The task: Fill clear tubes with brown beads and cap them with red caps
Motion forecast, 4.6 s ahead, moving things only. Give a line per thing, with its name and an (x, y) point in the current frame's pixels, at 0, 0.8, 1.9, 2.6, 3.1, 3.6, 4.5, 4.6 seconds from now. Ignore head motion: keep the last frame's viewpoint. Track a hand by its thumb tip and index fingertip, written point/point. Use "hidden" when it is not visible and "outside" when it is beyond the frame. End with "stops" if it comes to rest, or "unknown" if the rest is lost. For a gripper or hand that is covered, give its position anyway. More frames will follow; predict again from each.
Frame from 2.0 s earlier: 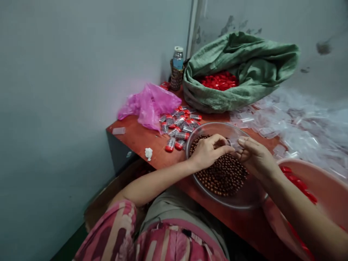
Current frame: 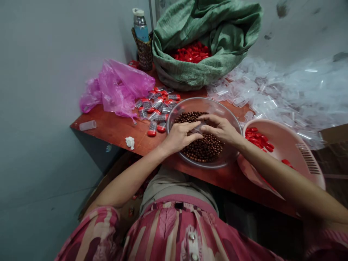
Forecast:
clear plastic tube: (198, 128) hidden (209, 129) (205, 127) (212, 129) (202, 124) (201, 131) (200, 128)
red plastic cap: hidden hidden hidden hidden (270, 127) (210, 124) (207, 130) (205, 127)
left hand: (202, 135)/(202, 124) (190, 122)/(190, 117) (209, 134)/(207, 126) (209, 128)/(206, 125) (216, 129)/(212, 127) (208, 124)/(207, 122) (202, 133)/(207, 129) (202, 131)/(207, 126)
right hand: (200, 129)/(198, 121) (194, 142)/(186, 141) (216, 135)/(213, 131) (263, 141)/(265, 143) (262, 129)/(265, 130) (209, 128)/(204, 117) (207, 133)/(203, 129) (206, 131)/(203, 122)

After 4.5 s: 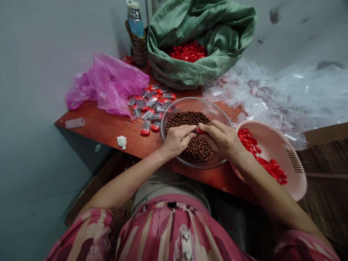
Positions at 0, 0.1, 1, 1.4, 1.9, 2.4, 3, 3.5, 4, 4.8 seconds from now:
clear plastic tube: (195, 131) (194, 129) (198, 131) (194, 129) (186, 112) hidden hidden hidden hidden hidden
red plastic cap: (201, 130) (199, 128) (204, 128) (201, 128) (191, 108) hidden hidden hidden hidden hidden
clear plastic tube: hidden hidden hidden hidden hidden (241, 117) (220, 108) (209, 117) (197, 127) (186, 136)
left hand: (195, 134)/(201, 129) (196, 131)/(201, 127) (197, 133)/(202, 128) (194, 130)/(198, 125) (187, 110)/(189, 102) (161, 103)/(159, 94) (195, 121)/(199, 112) (181, 123)/(183, 116) (194, 134)/(199, 120) (183, 120)/(184, 112)
right hand: (200, 134)/(197, 130) (199, 132)/(197, 123) (208, 124)/(200, 124) (202, 124)/(200, 120) (215, 100)/(207, 94) (242, 119)/(237, 116) (218, 118)/(217, 106) (188, 141)/(185, 139) (198, 136)/(193, 124) (187, 142)/(182, 138)

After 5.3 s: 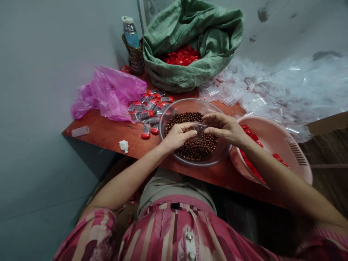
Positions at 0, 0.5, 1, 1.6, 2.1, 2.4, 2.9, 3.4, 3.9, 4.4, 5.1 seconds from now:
clear plastic tube: (200, 130) (201, 130) (199, 132) (210, 135) (201, 131) (197, 135) (193, 128) (200, 135) (199, 129) hidden hidden
red plastic cap: hidden hidden hidden (212, 124) (210, 124) (203, 133) (202, 125) (206, 131) (204, 126) hidden hidden
left hand: (203, 132)/(204, 127) (204, 131)/(202, 127) (202, 134)/(201, 128) (213, 137)/(213, 134) (200, 134)/(204, 130) (198, 136)/(203, 133) (196, 129)/(199, 122) (199, 136)/(204, 130) (198, 130)/(204, 124) (157, 102)/(156, 94) (175, 113)/(176, 106)
right hand: (204, 132)/(203, 121) (262, 137)/(260, 138) (256, 138)/(258, 136) (213, 128)/(209, 119) (210, 130)/(206, 119) (205, 137)/(202, 134) (217, 129)/(210, 116) (210, 128)/(199, 129) (205, 123)/(198, 126) (234, 99)/(228, 97) (196, 123)/(193, 124)

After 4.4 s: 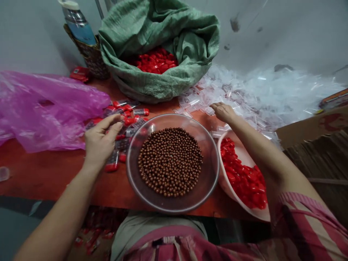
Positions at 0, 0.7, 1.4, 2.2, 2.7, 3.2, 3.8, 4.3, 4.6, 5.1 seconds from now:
clear plastic tube: hidden hidden (171, 156) (180, 164) (175, 158) (170, 157) (180, 156) stops
red plastic cap: hidden hidden hidden hidden hidden hidden (234, 143) (187, 150) (190, 151) (187, 156)
left hand: (122, 125)/(120, 114) (147, 144)/(149, 133) (158, 165)/(162, 145) (184, 177)/(187, 169) (183, 172)/(185, 162) (182, 168)/(181, 158) (186, 176)/(186, 159) (180, 175)/(185, 159) (179, 174)/(184, 159) (173, 170)/(179, 161)
right hand: (215, 111)/(209, 108) (177, 144)/(174, 144) (170, 174)/(163, 155) (189, 183)/(189, 177) (219, 163)/(216, 156) (228, 145)/(232, 146) (239, 152)/(238, 140) (188, 162)/(183, 149) (189, 167)/(187, 155) (188, 171)/(181, 164)

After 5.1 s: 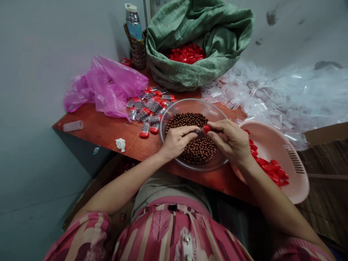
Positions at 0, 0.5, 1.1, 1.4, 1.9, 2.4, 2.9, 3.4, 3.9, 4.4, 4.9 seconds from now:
clear plastic tube: (200, 132) (196, 131) (200, 134) (199, 135) (167, 110) (133, 117) stops
red plastic cap: (207, 129) (201, 128) (206, 131) (205, 132) (172, 102) (138, 112) stops
clear plastic tube: hidden hidden hidden hidden hidden hidden hidden (215, 118) (202, 119) (204, 117) (185, 142)
left hand: (196, 134)/(201, 130) (195, 132)/(199, 128) (195, 133)/(201, 130) (193, 133)/(200, 130) (175, 109)/(175, 101) (175, 108)/(174, 101) (178, 113)/(182, 103) (212, 120)/(211, 117) (200, 121)/(197, 117) (196, 122)/(195, 120) (183, 119)/(184, 116)
right hand: (209, 133)/(204, 126) (206, 130)/(200, 124) (211, 130)/(201, 126) (205, 130)/(200, 130) (245, 122)/(230, 119) (240, 109)/(241, 111) (243, 107)/(242, 106) (226, 116)/(219, 111) (236, 104)/(242, 92) (202, 126)/(198, 113) (188, 148)/(179, 143)

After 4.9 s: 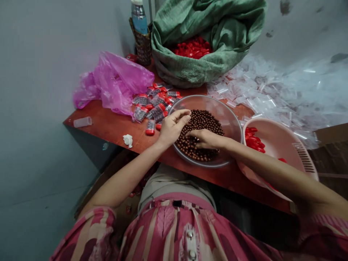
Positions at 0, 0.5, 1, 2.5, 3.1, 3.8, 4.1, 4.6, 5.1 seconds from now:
clear plastic tube: (190, 138) (207, 125) (190, 138) (207, 128) (219, 133) (211, 129) (209, 131) stops
red plastic cap: hidden hidden hidden hidden (226, 132) (226, 124) (216, 128) (211, 133) (219, 131)
left hand: (190, 115)/(191, 112) (206, 133)/(207, 119) (193, 119)/(193, 112) (211, 129)/(208, 124) (226, 132)/(222, 129) (215, 131)/(218, 128) (211, 134)/(216, 128) (208, 135)/(215, 132) (210, 134)/(212, 127)
right hand: (194, 145)/(185, 139) (211, 132)/(207, 117) (195, 144)/(186, 138) (257, 139)/(258, 138) (231, 129)/(235, 129) (228, 129)/(224, 121) (219, 132)/(213, 123) (213, 138)/(209, 132) (231, 132)/(227, 127)

